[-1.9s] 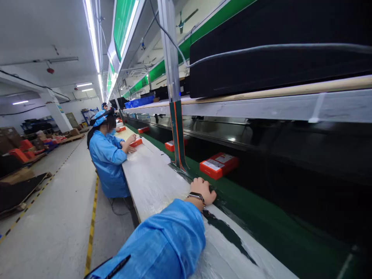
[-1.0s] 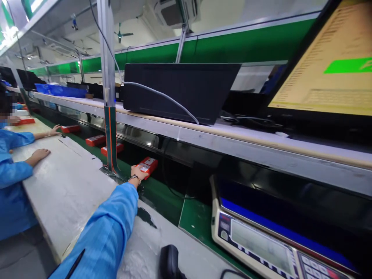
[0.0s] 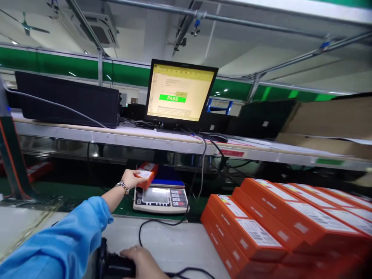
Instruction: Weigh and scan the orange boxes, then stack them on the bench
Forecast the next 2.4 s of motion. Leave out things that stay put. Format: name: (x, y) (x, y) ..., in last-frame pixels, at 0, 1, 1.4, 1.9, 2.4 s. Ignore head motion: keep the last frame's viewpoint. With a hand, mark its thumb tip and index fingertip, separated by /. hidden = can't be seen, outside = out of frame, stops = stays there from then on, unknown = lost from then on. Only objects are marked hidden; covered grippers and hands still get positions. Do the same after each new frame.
black corded barcode scanner: (113, 263) (164, 181) (160, 180) (119, 240) (119, 240)
left hand: (145, 179)/(140, 174) (102, 214)/(106, 213) (103, 215)/(107, 214) (103, 213)/(107, 212) (103, 211)/(106, 211)
right hand: outside/(121, 254) (161, 173)/(156, 177) (156, 172)/(151, 175) (123, 215)/(126, 195) (158, 199)/(158, 182)

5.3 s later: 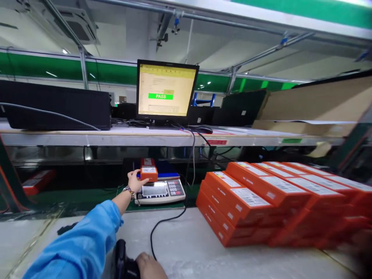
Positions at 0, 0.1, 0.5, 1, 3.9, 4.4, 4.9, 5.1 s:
orange box with white labels: (149, 170) (242, 182) stops
orange box with white labels: (38, 181) (38, 181) (38, 181) (38, 181) (69, 181) (106, 175) (142, 170) (149, 170)
black corded barcode scanner: hidden (136, 254) (159, 184) (152, 179) hidden hidden hidden (166, 218)
left hand: (147, 178)/(140, 171) (137, 182)/(135, 178) (104, 207)/(105, 206) (105, 207)/(106, 206) (71, 183)/(61, 184) unknown

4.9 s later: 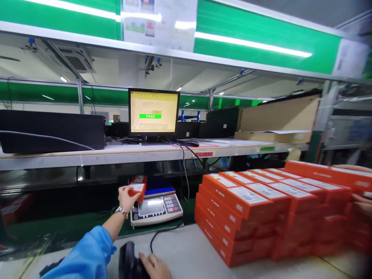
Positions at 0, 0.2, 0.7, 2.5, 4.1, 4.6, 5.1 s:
orange box with white labels: (138, 187) (144, 186) (144, 186) (142, 185) (217, 231) stops
orange box with white labels: (16, 206) (16, 206) (16, 206) hidden (63, 199) (83, 204) (111, 210)
black corded barcode scanner: hidden (164, 238) (156, 190) (127, 255) (127, 255) (126, 257) (125, 259)
left hand: (138, 193)/(133, 187) (133, 204)/(134, 197) (101, 233)/(103, 232) (105, 232)/(107, 231) (68, 209)/(50, 206) unknown

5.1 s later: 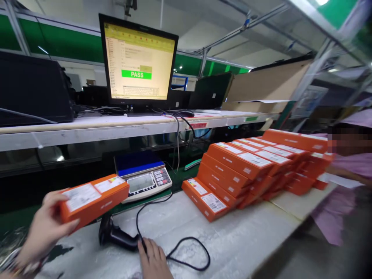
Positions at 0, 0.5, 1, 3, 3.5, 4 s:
orange box with white labels: (93, 199) (132, 165) (132, 165) (135, 169) (213, 185) (205, 188)
black corded barcode scanner: (116, 234) (115, 235) (105, 231) (126, 239) stops
left hand: (82, 207)/(70, 197) (125, 179)/(119, 170) (72, 222)/(72, 218) unknown
right hand: (129, 277)/(136, 241) (130, 251)/(129, 232) (110, 242)/(110, 233) (141, 188)/(141, 167) (217, 206)/(222, 189) (210, 201)/(211, 190)

